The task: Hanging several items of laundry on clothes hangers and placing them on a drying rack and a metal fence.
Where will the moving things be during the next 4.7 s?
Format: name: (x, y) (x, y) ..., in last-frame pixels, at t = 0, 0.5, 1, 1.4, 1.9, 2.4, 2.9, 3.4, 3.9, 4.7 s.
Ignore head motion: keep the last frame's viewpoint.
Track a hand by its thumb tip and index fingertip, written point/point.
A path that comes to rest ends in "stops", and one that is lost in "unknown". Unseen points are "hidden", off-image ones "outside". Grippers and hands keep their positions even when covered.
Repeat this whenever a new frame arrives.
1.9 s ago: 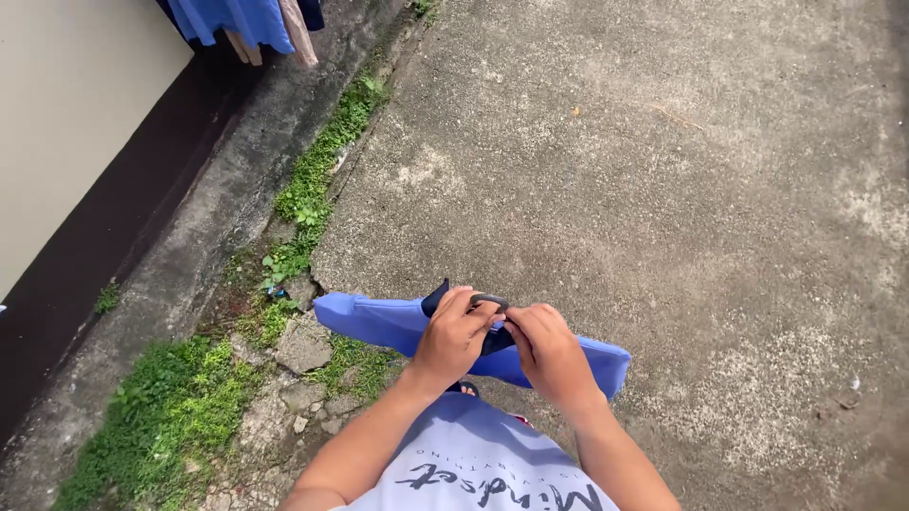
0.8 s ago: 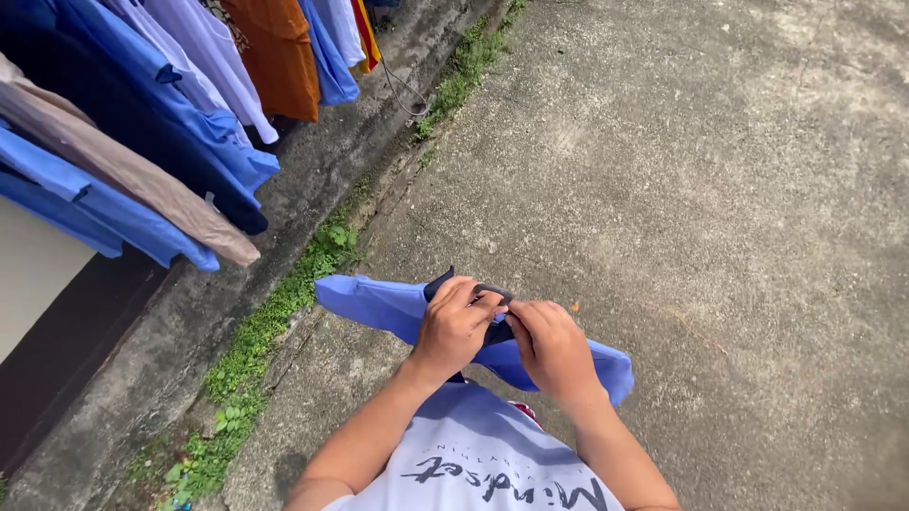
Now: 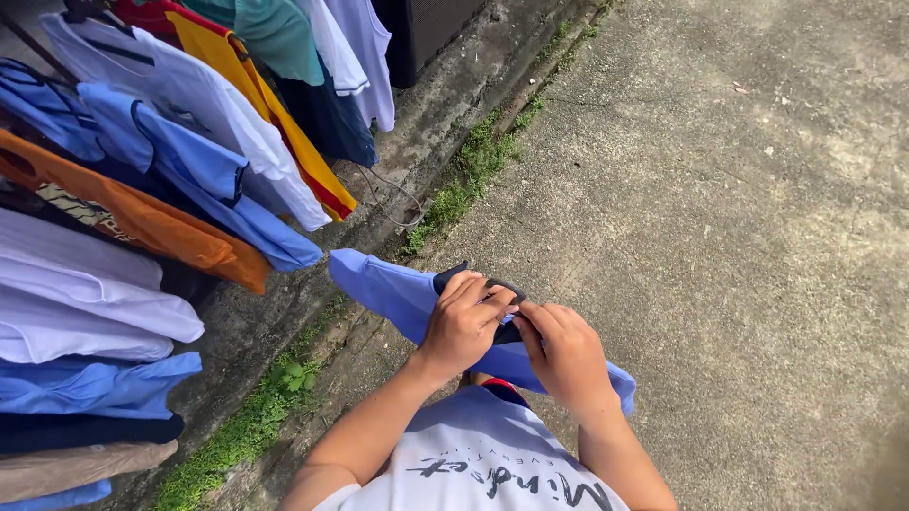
blue shirt with navy collar on a hanger: (480, 329) (531, 77) outside outside outside outside outside outside hidden hidden
left hand: (508, 306)/(511, 292) (552, 70)/(554, 56) outside outside outside outside outside (445, 105)/(424, 104) (434, 342)/(414, 357) outside
right hand: (517, 323)/(520, 308) (562, 77)/(562, 65) outside outside outside outside outside (445, 96)/(427, 94) (411, 321)/(396, 339) outside

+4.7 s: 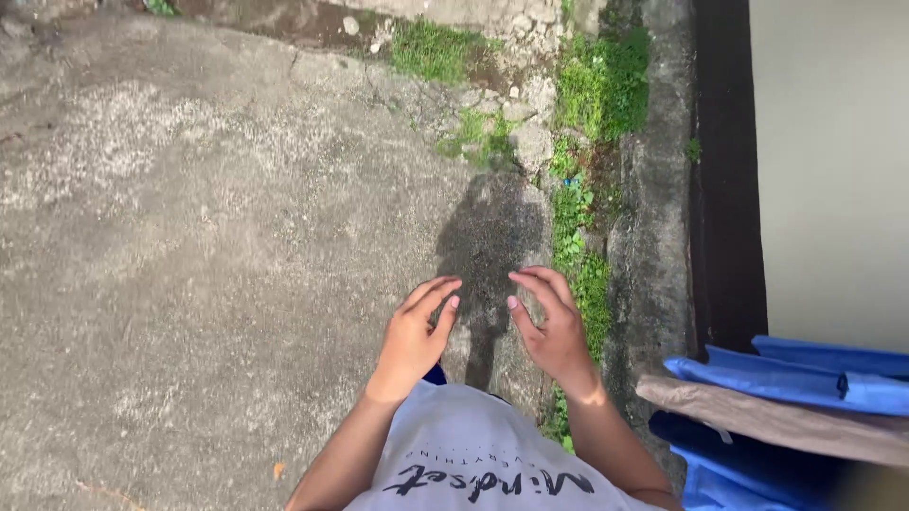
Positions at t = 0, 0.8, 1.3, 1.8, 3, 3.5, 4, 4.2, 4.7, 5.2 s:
left hand: (454, 288)/(456, 268) outside outside outside outside outside outside outside outside outside
right hand: (508, 297)/(510, 272) outside outside outside outside outside outside outside outside outside

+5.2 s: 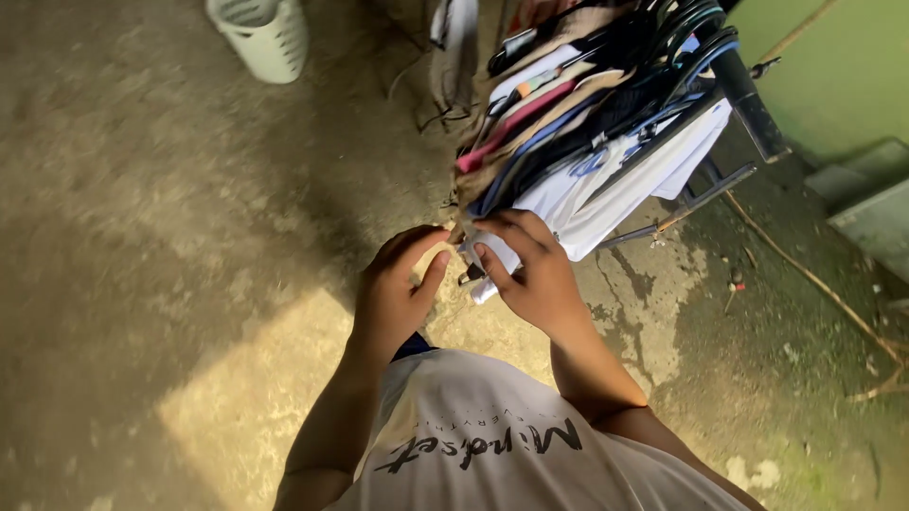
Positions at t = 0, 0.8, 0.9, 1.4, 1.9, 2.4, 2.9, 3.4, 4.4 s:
grey jersey with red and black trim on a hanger: hidden (560, 14) (560, 14) outside (450, 187) outside outside outside outside
left hand: (446, 254)/(442, 230) (546, 7)/outside (554, 33)/(570, 28) (512, 31)/outside (467, 260)/(496, 261) outside outside outside outside
right hand: (479, 250)/(479, 223) (489, 23)/(521, 11) (496, 33)/(531, 19) (472, 63)/(509, 46) (461, 331)/(482, 316) outside outside outside unknown

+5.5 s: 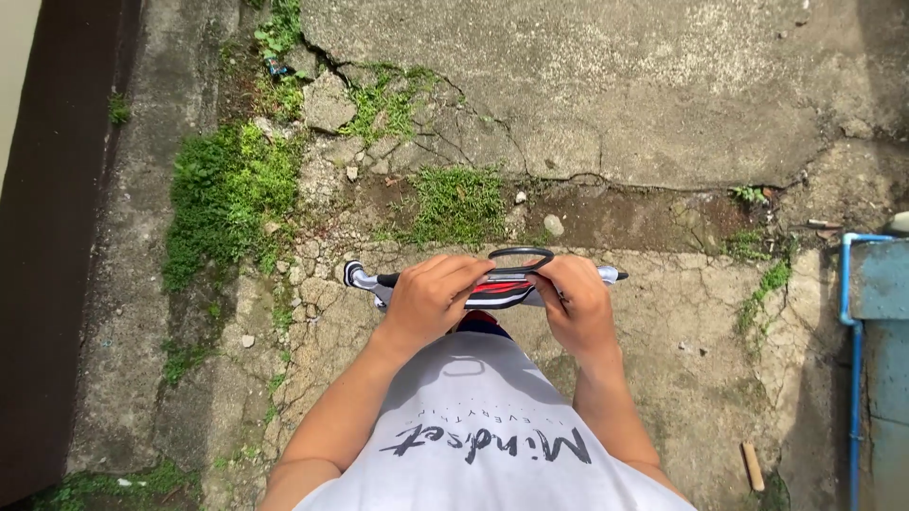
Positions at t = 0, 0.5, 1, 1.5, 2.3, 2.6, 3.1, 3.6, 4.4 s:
grey jersey with red and black trim on a hanger: (486, 291) outside outside outside outside outside outside outside outside
left hand: (478, 282)/(493, 259) outside outside outside outside outside outside outside outside
right hand: (533, 279)/(535, 267) outside outside outside outside outside outside outside outside

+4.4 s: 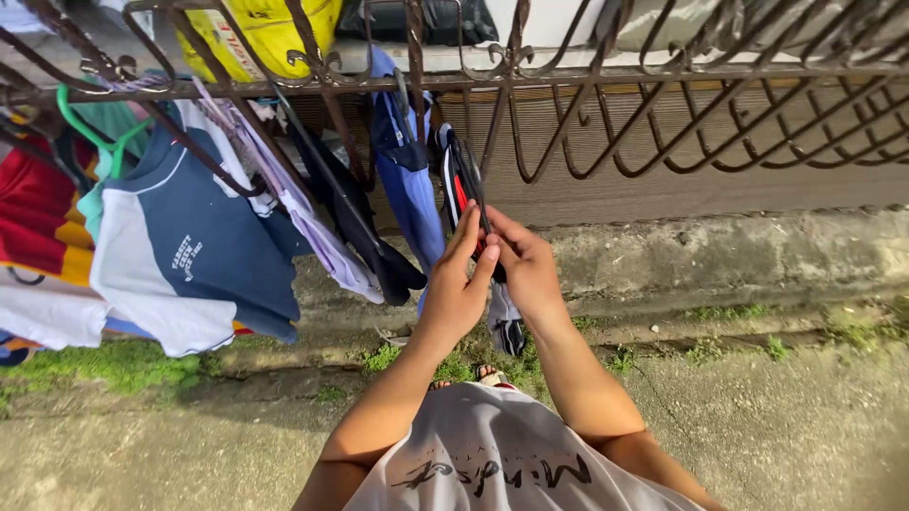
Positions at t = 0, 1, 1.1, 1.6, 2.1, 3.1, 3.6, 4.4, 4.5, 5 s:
grey jersey with red and black trim on a hanger: (476, 234) (461, 159) (461, 159) (461, 159) hidden hidden hidden hidden hidden hidden
left hand: (494, 246)/(475, 207) (532, 260)/(483, 216) (515, 299)/(467, 252) outside/(203, 503) outside outside outside outside outside outside
right hand: (489, 230)/(484, 200) (494, 251)/(482, 210) (480, 283)/(465, 249) outside/(198, 503) outside outside outside outside outside outside

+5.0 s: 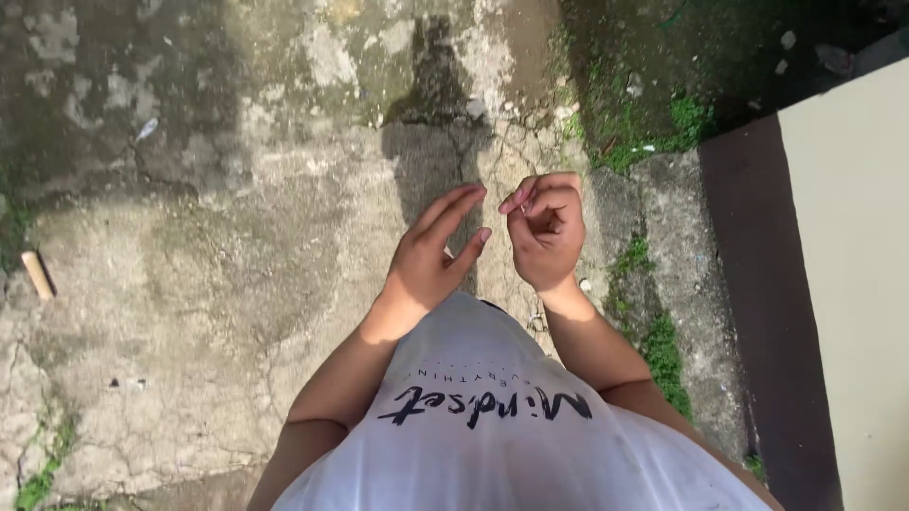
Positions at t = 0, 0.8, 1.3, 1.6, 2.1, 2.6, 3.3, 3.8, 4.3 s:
left hand: (483, 218)/(480, 170) outside outside outside outside outside outside outside outside
right hand: (512, 200)/(531, 204) outside outside outside outside outside outside outside outside

